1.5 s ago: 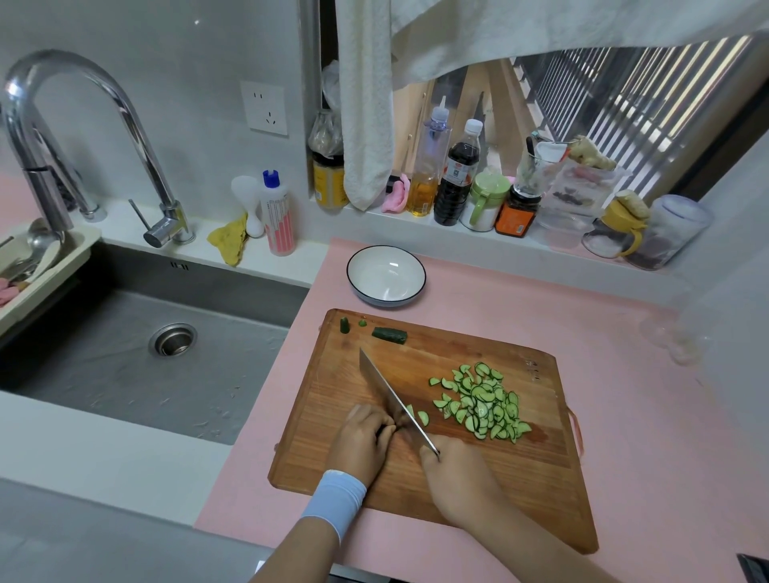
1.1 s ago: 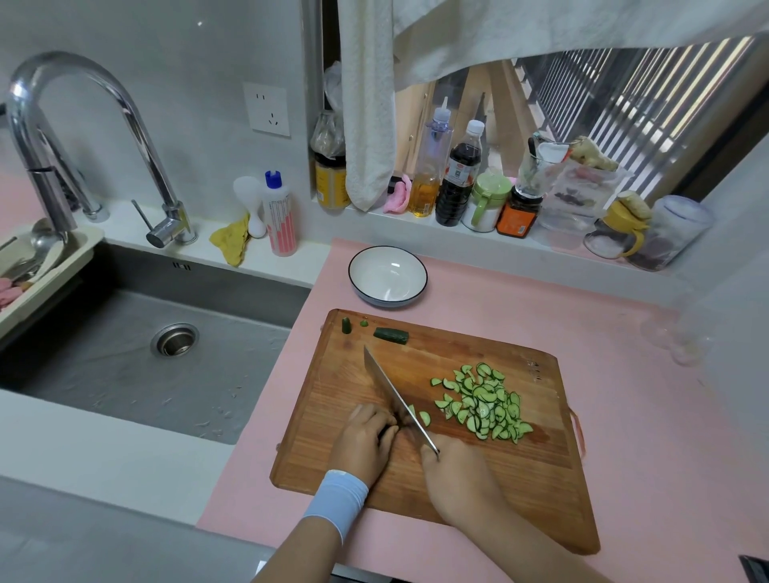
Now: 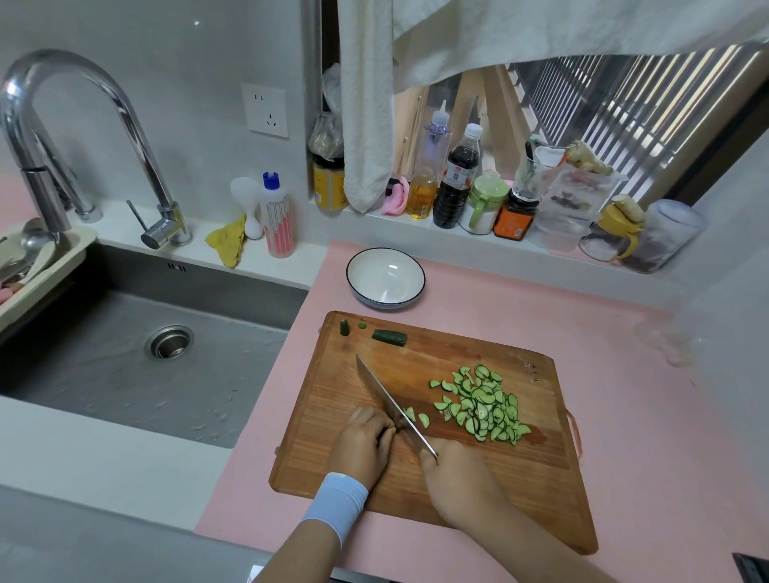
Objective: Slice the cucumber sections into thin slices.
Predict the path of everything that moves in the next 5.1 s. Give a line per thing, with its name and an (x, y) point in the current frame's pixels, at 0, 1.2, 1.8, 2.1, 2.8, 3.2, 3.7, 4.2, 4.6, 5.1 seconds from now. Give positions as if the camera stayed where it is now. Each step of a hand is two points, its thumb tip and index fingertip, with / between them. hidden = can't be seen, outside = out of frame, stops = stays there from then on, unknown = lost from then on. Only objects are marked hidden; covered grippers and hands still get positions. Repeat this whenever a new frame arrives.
kitchen cleaver: (394, 404) (421, 374) (478, 414) (473, 411) (457, 403) (464, 412) (471, 371) (458, 360) (440, 343) (421, 366)
dark green cucumber section: (389, 337) (389, 337) (389, 337) (389, 337) (389, 337) (389, 337) (389, 337) (389, 337) (397, 339) (387, 396)
left hand: (391, 430)/(391, 432) (411, 419)/(413, 418) (438, 396)/(466, 408) (447, 384)/(474, 390) (385, 386)/(403, 383) (431, 380)/(449, 371) (422, 410)/(420, 399) (374, 370)/(387, 358) (387, 346)/(397, 333) (384, 408)/(384, 394)
right hand: (424, 448)/(419, 463) (450, 412)/(450, 435) (498, 423)/(487, 405) (509, 420)/(491, 413) (502, 415)/(488, 409) (497, 416)/(488, 416) (508, 407)/(502, 421) (481, 395)/(478, 419) (455, 380)/(455, 405) (443, 402)/(436, 420)

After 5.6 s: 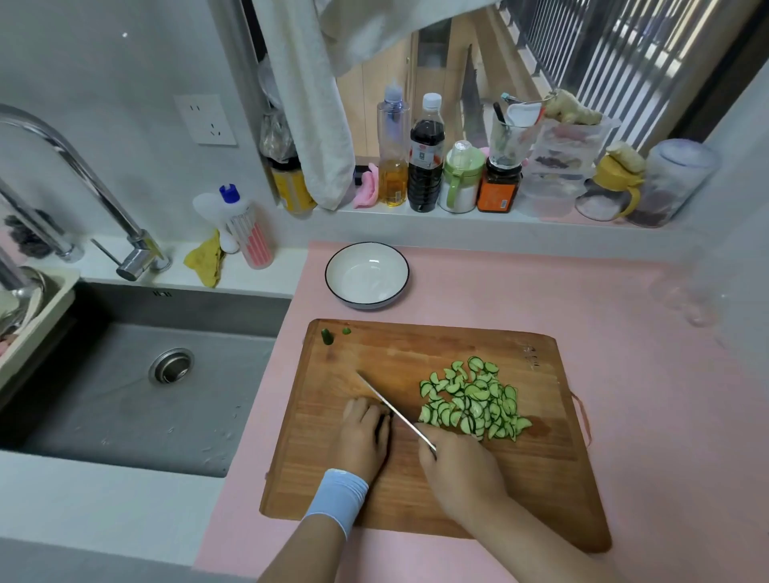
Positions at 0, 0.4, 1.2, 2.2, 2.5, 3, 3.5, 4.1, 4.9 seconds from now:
kitchen cleaver: (398, 414) (384, 413) (384, 406) (380, 403) (382, 419) (382, 405) (378, 416) (377, 408) (374, 420)
right hand: (421, 435)/(406, 420) (416, 443)/(410, 414) (414, 432)/(404, 410) (412, 433)/(399, 417) (416, 450)/(408, 421) (411, 436)/(396, 426) (411, 447)/(403, 417) (408, 437)/(396, 418) (407, 453)/(398, 422)

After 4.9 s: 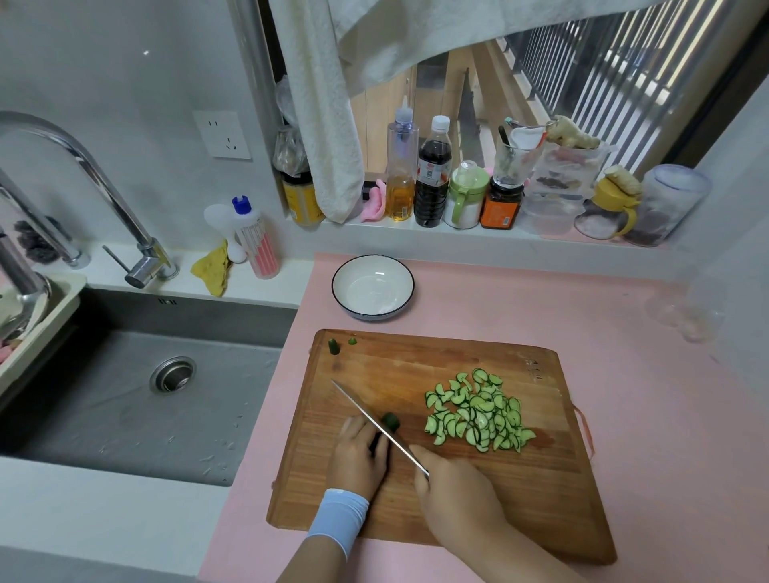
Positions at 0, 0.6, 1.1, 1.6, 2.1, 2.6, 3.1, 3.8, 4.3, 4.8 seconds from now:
dark green cucumber section: (383, 430) (382, 432) (381, 433) (381, 434) (378, 437) (377, 436) (377, 437) (372, 442) stops
left hand: (388, 434)/(393, 422) (381, 437)/(384, 434) (387, 437)/(391, 424) (382, 434)/(383, 436) (378, 439)/(380, 439) (379, 437)/(382, 436) (379, 441)/(384, 432) (376, 445)/(380, 440) stops

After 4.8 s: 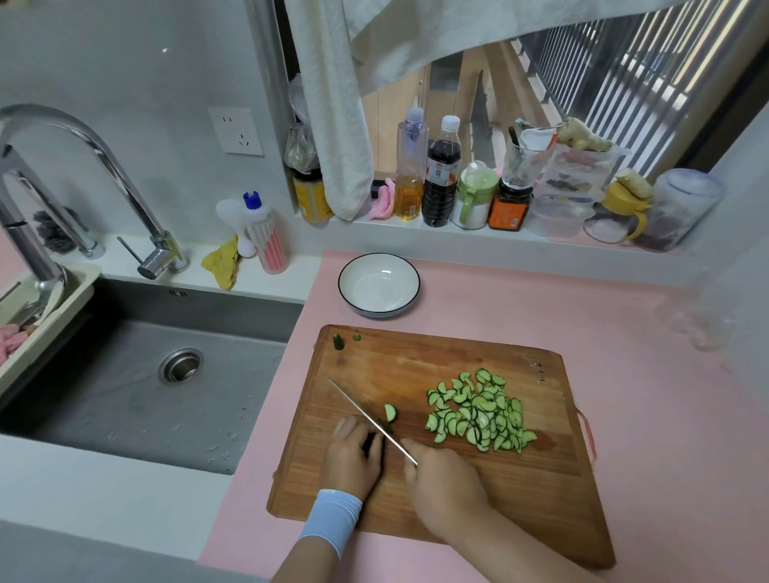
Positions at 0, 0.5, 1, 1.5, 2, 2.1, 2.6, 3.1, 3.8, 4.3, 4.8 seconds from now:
kitchen cleaver: (375, 423) (379, 430) (372, 425) (378, 437) (368, 422) (367, 426) (373, 437) (368, 430) (368, 430) (368, 440) (369, 433)
left hand: (378, 435)/(379, 435) (376, 442)/(379, 430) (372, 441)/(376, 434) (373, 442)/(376, 437) (372, 444)/(376, 439) (372, 445)/(374, 442) (376, 442)/(376, 438) (372, 445)/(372, 444) stops
right hand: (408, 454)/(398, 432) (414, 462)/(403, 438) (406, 459)/(396, 440) (414, 471)/(398, 449) (400, 454)/(386, 441) (398, 456)/(387, 440) (408, 468)/(395, 446) (399, 456)/(387, 447) (400, 462)/(390, 460) (402, 473)/(392, 457) (402, 468)/(394, 480)

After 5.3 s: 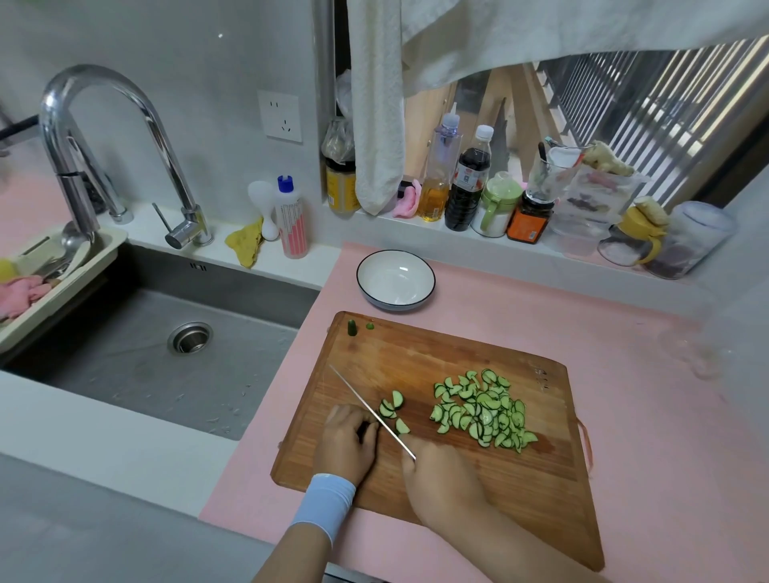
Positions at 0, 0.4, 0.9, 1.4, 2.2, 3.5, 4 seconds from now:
right hand: (406, 447)/(395, 438) (406, 456)/(397, 448) (400, 441)/(390, 438) (405, 458)/(395, 451) (411, 462)/(401, 463) (409, 454)/(408, 475) (404, 447)/(404, 464)

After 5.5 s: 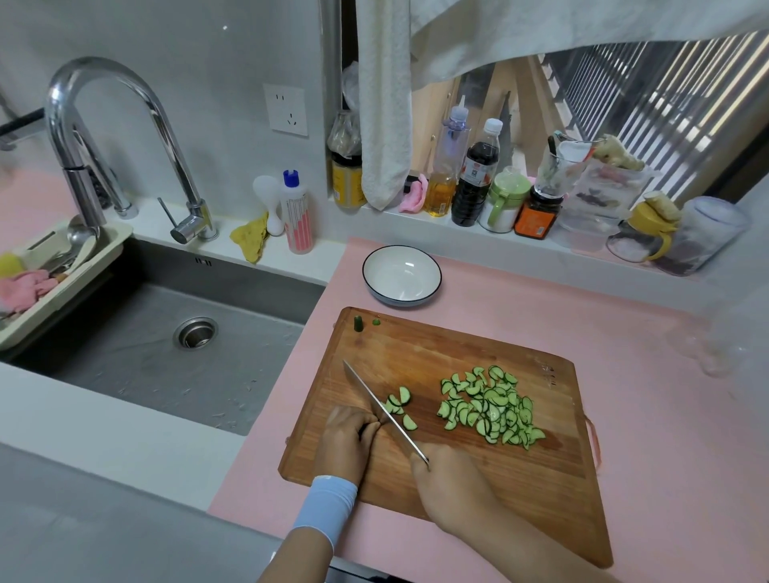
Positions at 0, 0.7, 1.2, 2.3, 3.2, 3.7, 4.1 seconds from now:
kitchen cleaver: (384, 411) (416, 376) (469, 398) (458, 397) (477, 336) (552, 377) (517, 381)
left hand: (377, 427)/(377, 428) (397, 427)/(395, 423) (418, 368)/(420, 378) (368, 340)/(395, 335) (428, 368)/(440, 364) (461, 383)/(461, 382) (441, 375)/(436, 387)
right hand: (418, 454)/(424, 482) (446, 419)/(458, 448) (525, 422)/(503, 390) (512, 396)/(488, 392) (500, 383)/(492, 397) (578, 419)/(565, 418) (539, 431)/(533, 449)

